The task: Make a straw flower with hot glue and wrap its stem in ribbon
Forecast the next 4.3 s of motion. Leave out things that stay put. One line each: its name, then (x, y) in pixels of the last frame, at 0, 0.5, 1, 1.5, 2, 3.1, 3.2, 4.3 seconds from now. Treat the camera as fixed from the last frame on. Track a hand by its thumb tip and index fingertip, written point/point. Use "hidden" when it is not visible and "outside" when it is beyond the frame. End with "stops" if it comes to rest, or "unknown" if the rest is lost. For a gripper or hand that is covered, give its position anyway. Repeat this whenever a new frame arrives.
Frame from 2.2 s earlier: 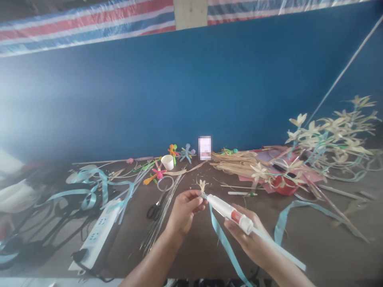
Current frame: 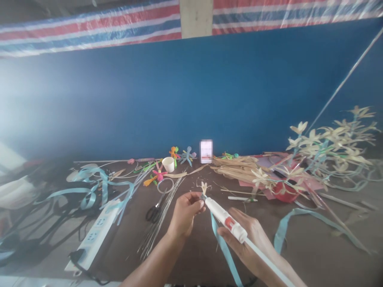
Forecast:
white hot glue gun: (225, 218) (227, 220) (228, 219) (227, 210) (216, 200) (235, 202) stops
straw flower on a wire stem: (204, 190) (203, 190) (203, 190) (189, 181) (175, 189) (216, 202) (215, 203) (221, 206)
light blue ribbon: (227, 255) (226, 253) (225, 253) (225, 239) (218, 248) (221, 265) stops
left hand: (204, 202)/(203, 197) (204, 202)/(202, 197) (204, 202)/(203, 197) (190, 192)/(188, 188) (169, 208)/(167, 199) (210, 216)/(212, 210) (210, 216)/(211, 211) (211, 214)/(220, 215)
right hand: (220, 229)/(234, 234) (224, 228)/(236, 235) (226, 228)/(232, 234) (233, 221)/(232, 217) (219, 208)/(222, 204) (218, 213)/(216, 214) (218, 213)/(217, 216) (218, 208)/(218, 213)

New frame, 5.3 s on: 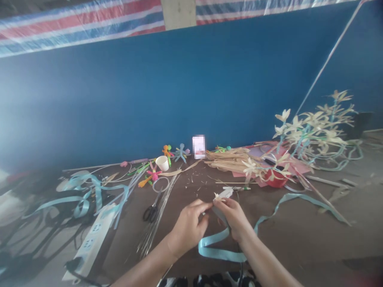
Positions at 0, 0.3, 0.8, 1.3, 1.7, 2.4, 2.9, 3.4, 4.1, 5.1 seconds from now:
straw flower on a wire stem: (216, 199) (215, 198) (211, 197) (209, 188) (205, 170) (209, 170) (208, 171) (203, 171) (201, 171) (201, 175)
light blue ribbon: (217, 254) (218, 254) (222, 258) (227, 266) (242, 254) (242, 250) stops
left hand: (207, 215)/(218, 205) (207, 204)/(211, 206) (209, 205)/(209, 202) (206, 195)/(207, 192) (203, 177)/(205, 176) (205, 178)/(207, 178) (205, 178)/(209, 176) (204, 176)/(204, 174) (204, 177)/(206, 176) (202, 182)/(205, 184)
right hand: (214, 200)/(215, 206) (213, 201)/(213, 208) (212, 201)/(212, 208) (209, 193)/(209, 198) (208, 175)/(207, 178) (210, 176)/(210, 179) (210, 176)/(210, 179) (206, 173)/(206, 177) (207, 176)/(204, 178) (208, 181)/(205, 183)

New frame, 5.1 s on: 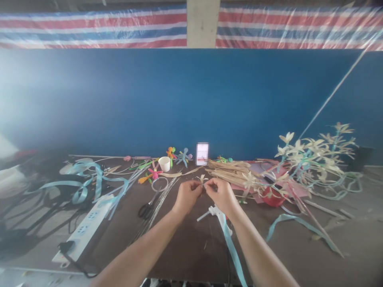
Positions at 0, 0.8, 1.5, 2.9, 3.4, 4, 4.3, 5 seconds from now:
straw flower on a wire stem: (202, 180) (198, 187) (198, 186) (195, 188) (193, 188) (196, 189) stops
light blue ribbon: (235, 257) (235, 256) (227, 239) (229, 253) (221, 241) (263, 242) stops
left hand: (202, 187)/(205, 189) (201, 191)/(200, 193) (200, 192)/(203, 193) (197, 191)/(198, 194) (195, 192)/(196, 195) (198, 194)/(199, 196) (199, 194)/(200, 195) (199, 195)/(200, 198)
right hand: (208, 186)/(205, 188) (204, 196)/(204, 195) (204, 195)/(205, 198) (202, 196)/(201, 197) (205, 199)/(202, 192) (203, 199)/(202, 201) (202, 199)/(201, 202) (204, 202)/(206, 205)

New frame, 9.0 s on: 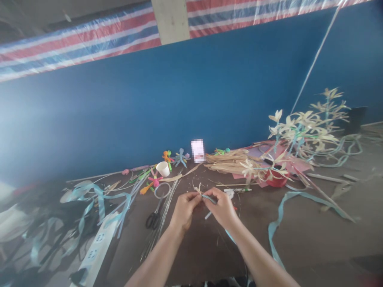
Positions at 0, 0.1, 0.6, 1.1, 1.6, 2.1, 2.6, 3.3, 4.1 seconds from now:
straw flower on a wire stem: (199, 190) (199, 190) (198, 191) (199, 192) (198, 192) (198, 193) (199, 193) (192, 191) (185, 186)
light blue ribbon: (272, 228) (272, 228) (272, 228) (272, 228) (232, 249) (228, 245) (275, 230) (275, 229) (235, 245)
left hand: (202, 196)/(204, 198) (201, 195)/(203, 197) (202, 194)/(203, 197) (202, 197)/(203, 198) (201, 199)/(204, 199) (201, 200)/(203, 201) (201, 200)/(203, 200) (196, 197)/(197, 198) (187, 191)/(188, 192)
right hand: (207, 199)/(204, 199) (207, 199)/(203, 200) (206, 201)/(205, 202) (206, 201)/(206, 202) (205, 200)/(203, 204) (204, 202)/(201, 202) (205, 202)/(202, 202) (205, 204)/(202, 206) (231, 208)/(235, 205)

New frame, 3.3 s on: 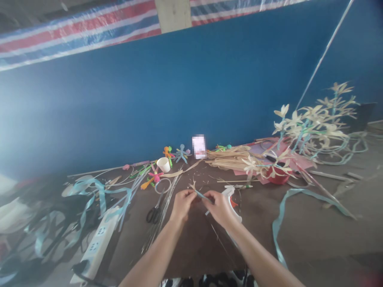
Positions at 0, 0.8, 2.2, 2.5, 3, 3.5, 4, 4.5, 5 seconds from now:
white hot glue gun: (229, 200) (226, 198) (310, 219) (230, 200) (240, 198) (218, 206) stops
straw flower on a wire stem: (193, 187) (185, 182) (151, 174) (186, 156) (199, 175) (197, 180) stops
light blue ribbon: (276, 226) (236, 240) (198, 239) (199, 242) (206, 244) stops
left hand: (197, 193)/(198, 194) (188, 187)/(188, 188) (150, 181)/(151, 179) (186, 162)/(187, 162) (201, 180)/(202, 180) (200, 187)/(202, 187) stops
right hand: (206, 199)/(203, 202) (232, 204)/(235, 201) (306, 220)/(285, 217) (241, 204)/(230, 208) (246, 201)/(234, 205) (224, 216)/(223, 212) (224, 211)/(224, 216) stops

